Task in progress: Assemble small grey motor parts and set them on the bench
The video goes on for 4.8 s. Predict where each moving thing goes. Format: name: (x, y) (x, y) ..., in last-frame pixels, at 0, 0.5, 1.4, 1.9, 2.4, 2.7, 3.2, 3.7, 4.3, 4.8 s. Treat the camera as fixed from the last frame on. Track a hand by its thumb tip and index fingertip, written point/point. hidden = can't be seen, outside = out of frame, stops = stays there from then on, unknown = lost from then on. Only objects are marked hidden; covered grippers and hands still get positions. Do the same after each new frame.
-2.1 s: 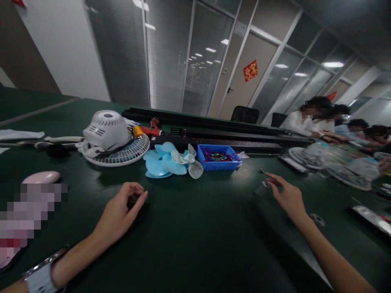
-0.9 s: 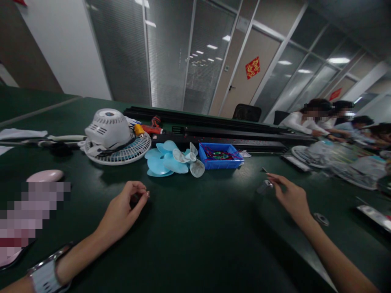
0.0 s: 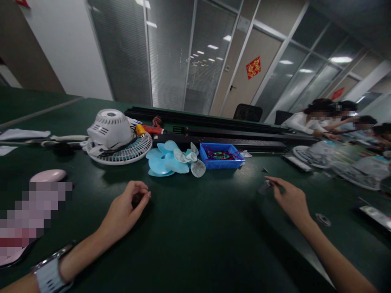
small grey cylindrical motor housing: (265, 188) (265, 188) (200, 192) (173, 207) (167, 213) (168, 212) (179, 203) (260, 189) stops
tiny dark motor insert: (268, 182) hidden hidden hidden hidden (165, 210) hidden hidden (157, 205) (202, 195)
left hand: (151, 195)/(146, 190) (151, 195)/(147, 190) (152, 196)/(151, 191) (161, 213)/(177, 199) (157, 221)/(172, 218) (152, 215)/(157, 219) (156, 205)/(158, 199) (160, 209)/(159, 196) (142, 199)/(150, 196) (141, 205)/(144, 214)
right hand: (274, 184)/(267, 178) (268, 185)/(264, 181) (197, 202)/(198, 177) (171, 214)/(172, 186) (171, 219)/(165, 194) (168, 219)/(166, 192) (178, 209)/(178, 183) (255, 187)/(264, 175) (206, 207)/(194, 200) (164, 211)/(156, 212)

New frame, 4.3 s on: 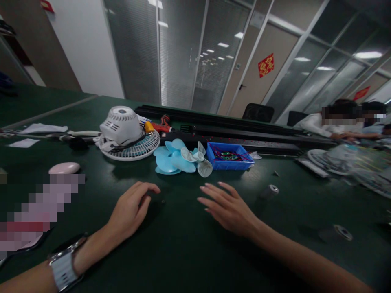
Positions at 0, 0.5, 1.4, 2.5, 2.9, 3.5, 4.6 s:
small grey cylindrical motor housing: (270, 193) (270, 193) (270, 193) (174, 203) (174, 206) (172, 206) (270, 197)
tiny dark motor insert: (163, 203) (209, 196) (274, 186) (174, 200) (172, 200) (168, 201) hidden
left hand: (149, 195)/(157, 193) (148, 201)/(150, 211) (151, 202)/(152, 212) (155, 202)/(163, 198) (163, 209)/(177, 204) (155, 198)/(154, 206) (158, 193)/(157, 174)
right hand: (213, 209)/(201, 200) (170, 209)/(162, 210) (277, 190)/(272, 183) (169, 216)/(169, 185) (169, 216)/(171, 184) (168, 219)/(168, 188) (255, 196)/(272, 176)

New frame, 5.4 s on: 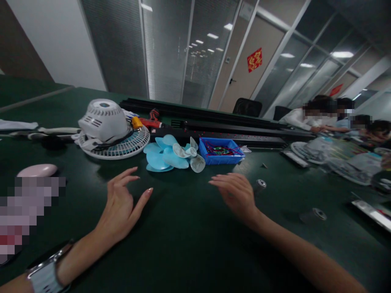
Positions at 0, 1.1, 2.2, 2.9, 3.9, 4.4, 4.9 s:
small grey cylindrical motor housing: (259, 187) (260, 186) (159, 208) (229, 175) (268, 189) stops
tiny dark motor insert: hidden hidden (161, 202) (155, 196) stops
left hand: (149, 192)/(140, 179) (153, 194)/(145, 180) (148, 202)/(148, 206) (151, 194)/(148, 193) (145, 190)/(146, 186) stops
right hand: (220, 188)/(211, 184) (258, 184)/(260, 175) (152, 223)/(153, 189) (224, 181)/(234, 161) unknown

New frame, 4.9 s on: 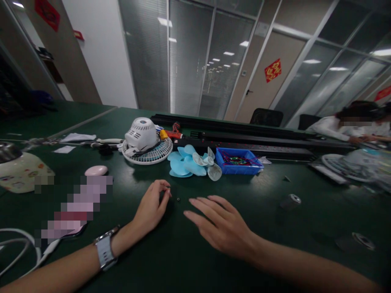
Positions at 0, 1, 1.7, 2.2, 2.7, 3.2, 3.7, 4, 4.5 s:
small grey cylindrical motor housing: (290, 203) (290, 203) (290, 203) (290, 203) (290, 203) (292, 202) (196, 200) (190, 205) (189, 208)
tiny dark motor insert: (178, 199) hidden (294, 195) (296, 197) (294, 196) (249, 196) (197, 195) (191, 200) (191, 205)
left hand: (169, 191)/(169, 188) (172, 193)/(169, 188) (172, 193)/(169, 186) (173, 192)/(169, 186) (172, 193)/(169, 187) (172, 193)/(169, 188) (177, 200)/(182, 191) (178, 203)/(188, 194) (181, 204)/(183, 202)
right hand: (197, 222)/(185, 210) (269, 185)/(260, 178) (298, 198)/(289, 188) (299, 199)/(292, 189) (299, 198)/(295, 191) (281, 200)/(294, 191) (190, 211)/(193, 185) (185, 217)/(187, 188) (184, 218)/(185, 193)

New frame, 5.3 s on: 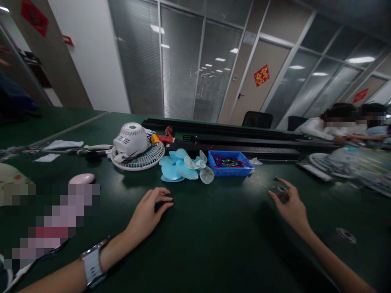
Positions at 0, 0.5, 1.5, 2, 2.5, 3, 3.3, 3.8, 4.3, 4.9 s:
small grey cylindrical motor housing: (280, 192) (279, 194) (278, 198) (278, 198) (278, 198) (278, 198) (278, 198) (280, 198) (201, 197) (175, 207)
tiny dark motor insert: (174, 207) (171, 205) (251, 197) (286, 194) (283, 192) (283, 192) (281, 192) (246, 192) (202, 192) (175, 203)
left hand: (169, 203)/(169, 195) (159, 197)/(162, 203) (159, 198)/(161, 205) (160, 199)/(162, 204) (160, 199)/(162, 205) (160, 200)/(162, 206) (161, 200)/(163, 206) (161, 200)/(164, 206) (166, 201)/(169, 195) (170, 204)/(169, 200)
right hand: (269, 191)/(279, 179) (258, 196)/(266, 180) (204, 196)/(201, 193) (293, 192)/(290, 192) (292, 192)/(289, 193) (287, 192)/(284, 191) (284, 193)/(281, 191) (277, 197)/(284, 184) (201, 207)/(205, 178) (173, 218)/(173, 192)

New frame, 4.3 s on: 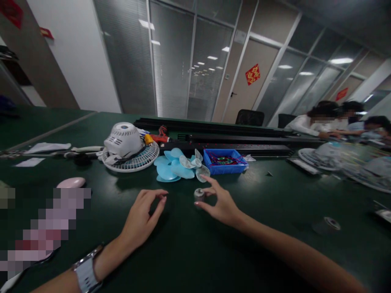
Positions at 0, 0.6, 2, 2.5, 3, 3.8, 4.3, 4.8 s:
small grey cylindrical motor housing: (199, 196) (174, 207) hidden (262, 192) (268, 192) stops
tiny dark motor insert: (200, 191) (173, 203) hidden hidden (165, 211) hidden hidden hidden
right hand: (199, 205)/(202, 176) (171, 219)/(170, 192) unknown

